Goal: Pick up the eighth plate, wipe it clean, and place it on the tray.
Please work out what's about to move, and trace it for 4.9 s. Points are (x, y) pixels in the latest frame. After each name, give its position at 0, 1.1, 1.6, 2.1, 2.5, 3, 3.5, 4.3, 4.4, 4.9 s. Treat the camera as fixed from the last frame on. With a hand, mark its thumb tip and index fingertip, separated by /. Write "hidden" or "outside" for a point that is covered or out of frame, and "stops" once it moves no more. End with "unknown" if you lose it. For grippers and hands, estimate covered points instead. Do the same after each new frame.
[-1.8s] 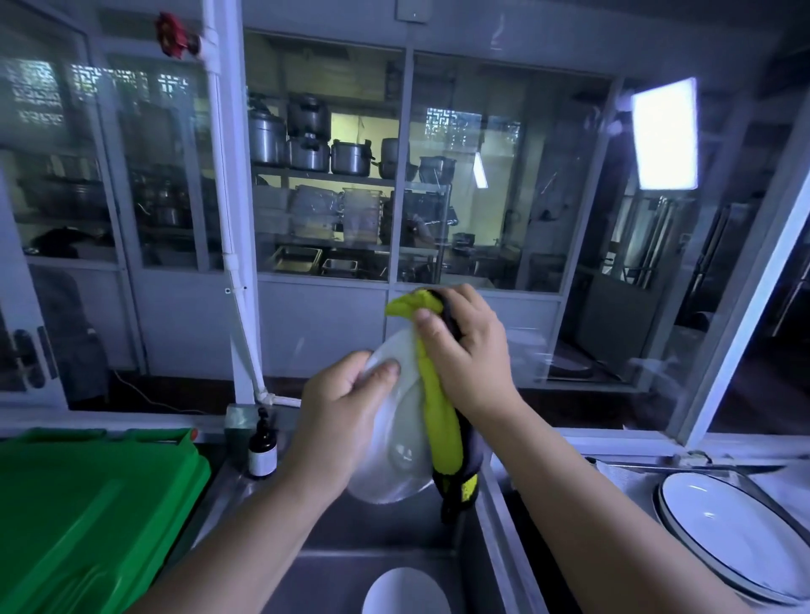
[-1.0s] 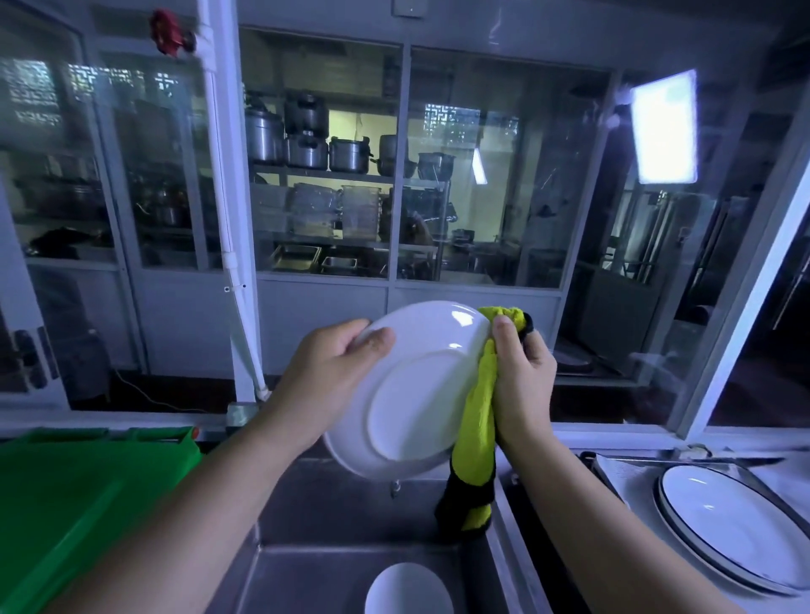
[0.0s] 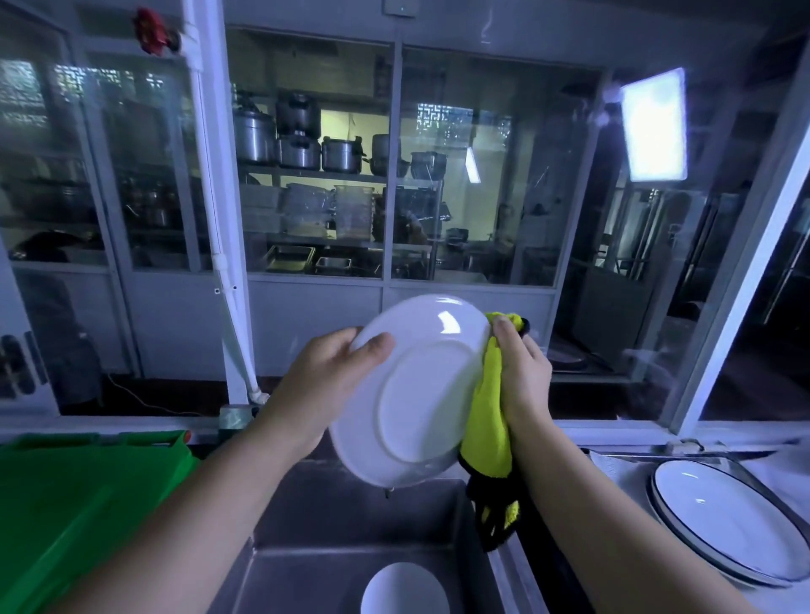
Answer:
white round plate: (413, 390) (420, 380) (451, 383) (437, 395) (425, 364) (443, 390) (573, 440) outside outside outside
yellow and dark gray cloth: (490, 424) (473, 431) (489, 434) (531, 410) (442, 411) (481, 448) (592, 441) outside outside outside
left hand: (397, 341)/(389, 358) (381, 345)/(394, 358) (409, 344)/(421, 348) (388, 342)/(399, 348) (372, 347)/(383, 348) (397, 373)/(406, 373) (542, 397)/(563, 399) outside outside outside
right hand: (493, 323)/(500, 349) (471, 348)/(485, 343) (494, 439)/(482, 404) (522, 369)/(505, 324) (439, 437)/(448, 378) (495, 451)/(469, 427) (597, 444)/(576, 408) outside outside outside

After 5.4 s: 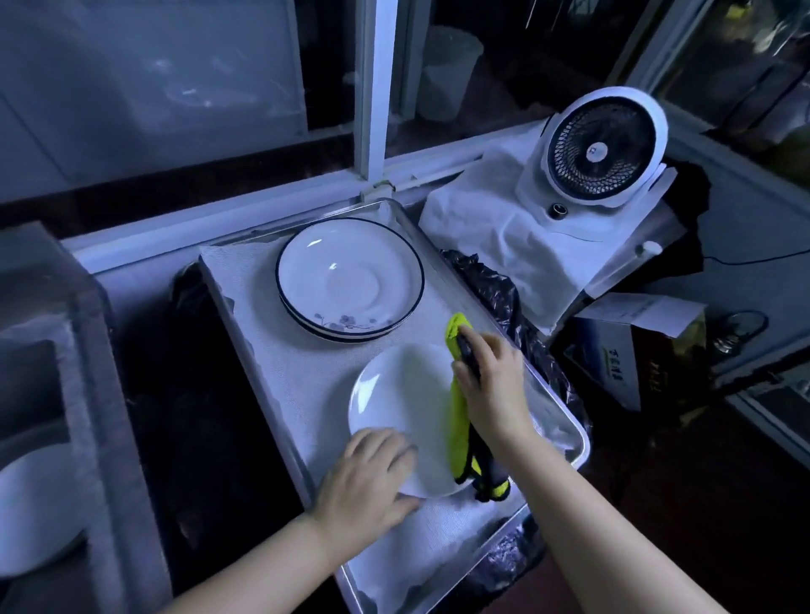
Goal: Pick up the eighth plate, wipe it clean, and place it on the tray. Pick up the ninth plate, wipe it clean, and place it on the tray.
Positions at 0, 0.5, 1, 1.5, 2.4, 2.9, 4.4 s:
white round plate: (35, 506) (35, 506) (35, 506) (35, 506) (26, 506) (9, 507) hidden
yellow and dark gray cloth: (464, 411) (439, 409) (413, 471) (29, 487) outside outside outside
left hand: (426, 504)/(409, 457) (382, 504)/(340, 430) (371, 508)/(341, 445) outside outside outside unknown
right hand: (457, 364)/(460, 328) (364, 423)/(354, 384) (436, 520)/(405, 467) (34, 509)/(14, 430) outside outside unknown

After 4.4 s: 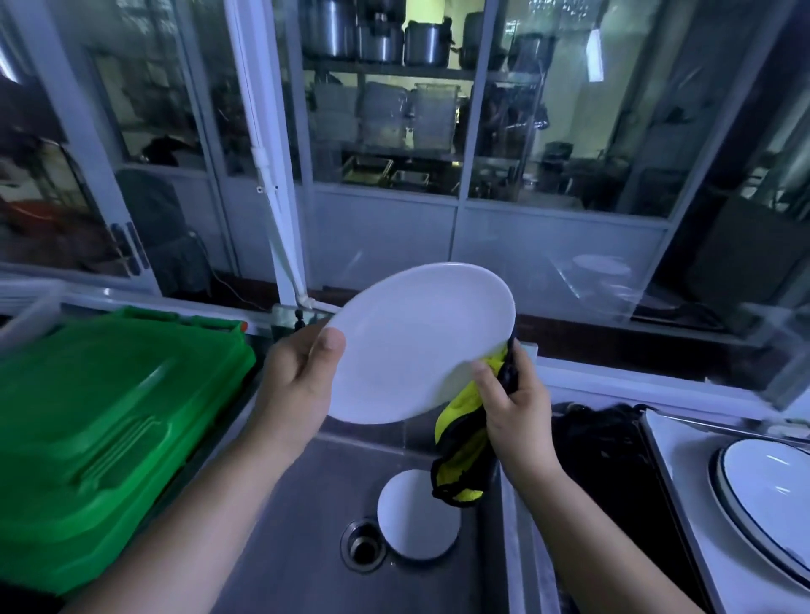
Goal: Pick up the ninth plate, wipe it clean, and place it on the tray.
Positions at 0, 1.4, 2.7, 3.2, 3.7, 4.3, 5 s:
white round plate: (415, 343) (337, 272) (352, 289) (369, 271) (348, 229) (380, 245) (350, 240)
yellow and dark gray cloth: (468, 428) (352, 248) (425, 266) (450, 296) (429, 304) (391, 265) (443, 248)
left hand: (335, 319)/(365, 337) (211, 179)/(278, 234) (291, 191)/(266, 248) (288, 206)/(334, 222) (253, 173)/(296, 201) (270, 180)/(313, 201) (244, 165)/(290, 202)
right hand: (474, 363)/(479, 341) (279, 255)/(262, 203) (367, 177)/(385, 143) (432, 197)/(437, 180) (423, 235)/(471, 185) (294, 271)/(298, 204) (430, 253)/(434, 197)

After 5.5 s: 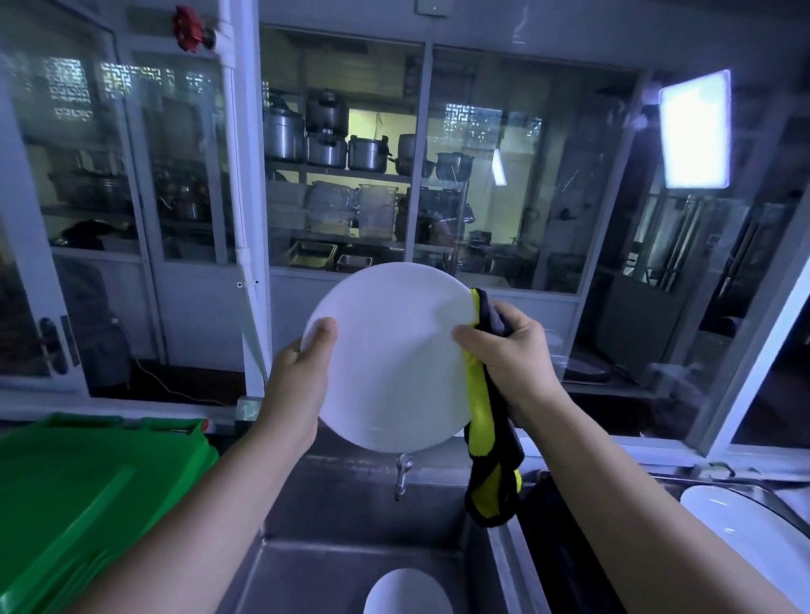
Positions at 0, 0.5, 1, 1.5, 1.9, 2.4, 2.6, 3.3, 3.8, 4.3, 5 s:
white round plate: (395, 357) (381, 369) (394, 372) (386, 365) (388, 363) (395, 405) (411, 366) (413, 388) (424, 339) (416, 374) (402, 367)
yellow and dark gray cloth: (487, 408) (415, 398) (425, 371) (451, 379) (412, 404) (445, 403) (453, 395) (474, 408) (465, 390) (481, 421) (459, 414)
left hand: (326, 313)/(343, 334) (347, 334)/(353, 345) (359, 330)/(372, 332) (348, 319)/(357, 324) (349, 321)/(353, 329) (402, 360)/(384, 385) (391, 342)/(374, 375) (417, 344)/(402, 361) (395, 314)/(371, 352) (400, 328)/(399, 354) (358, 325)/(374, 332)
right hand: (454, 335)/(458, 323) (415, 401)/(402, 381) (398, 366)/(413, 317) (444, 370)/(424, 354) (417, 415)/(393, 401) (421, 303)/(404, 304) (484, 296)/(473, 320) (472, 309)/(469, 327) (498, 298)/(491, 319) (491, 326)/(493, 351) (466, 350)/(490, 313)

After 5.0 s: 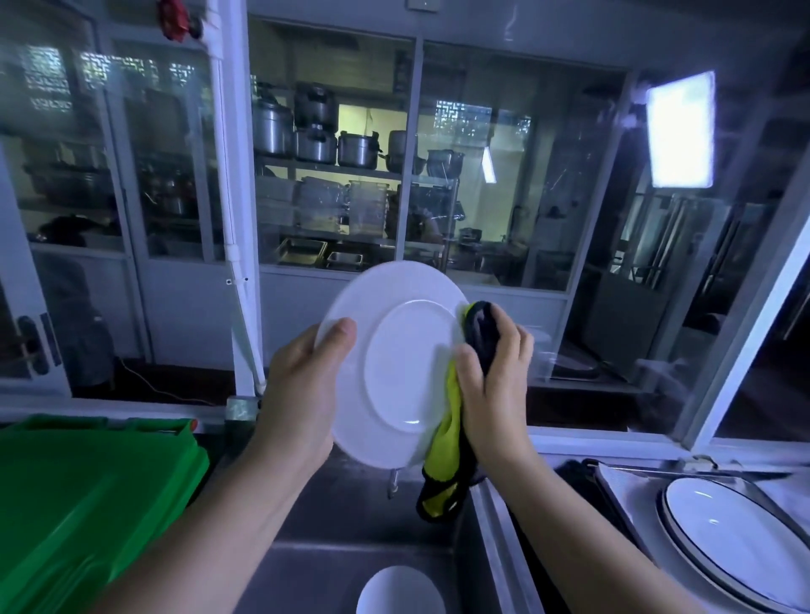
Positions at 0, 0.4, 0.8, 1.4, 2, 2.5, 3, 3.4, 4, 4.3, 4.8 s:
white round plate: (397, 365) (396, 370) (388, 402) (363, 354) (381, 400) (525, 463) outside outside outside outside outside
yellow and dark gray cloth: (454, 411) (399, 370) (449, 363) (370, 408) (428, 464) (540, 492) outside outside outside outside outside
left hand: (353, 323)/(369, 330) (343, 326)/(362, 332) (333, 338)/(349, 339) (298, 338)/(316, 336) (315, 371)/(332, 367) (491, 406)/(506, 416) outside/(772, 558) outside outside outside outside
right hand: (461, 347)/(484, 310) (384, 392)/(367, 360) (440, 332)/(421, 306) (350, 437)/(355, 387) (423, 480)/(408, 446) (540, 506)/(516, 469) outside outside outside outside outside

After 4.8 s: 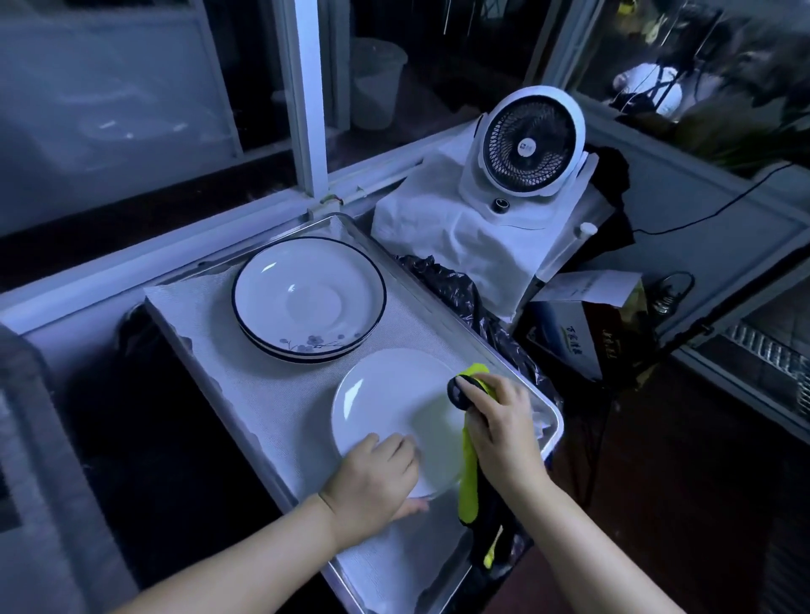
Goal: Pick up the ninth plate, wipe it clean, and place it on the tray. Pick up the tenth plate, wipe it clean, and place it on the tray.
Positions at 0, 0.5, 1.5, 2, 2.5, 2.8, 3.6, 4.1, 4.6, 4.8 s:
yellow and dark gray cloth: (476, 456) (440, 388) (193, 499) outside outside outside outside outside hidden hidden
left hand: (423, 526)/(406, 468) (382, 528)/(330, 445) (109, 562)/(90, 515) outside outside outside outside unknown
right hand: (476, 414)/(458, 383) (368, 384)/(366, 348) (190, 501)/(161, 469) outside outside outside outside outside unknown

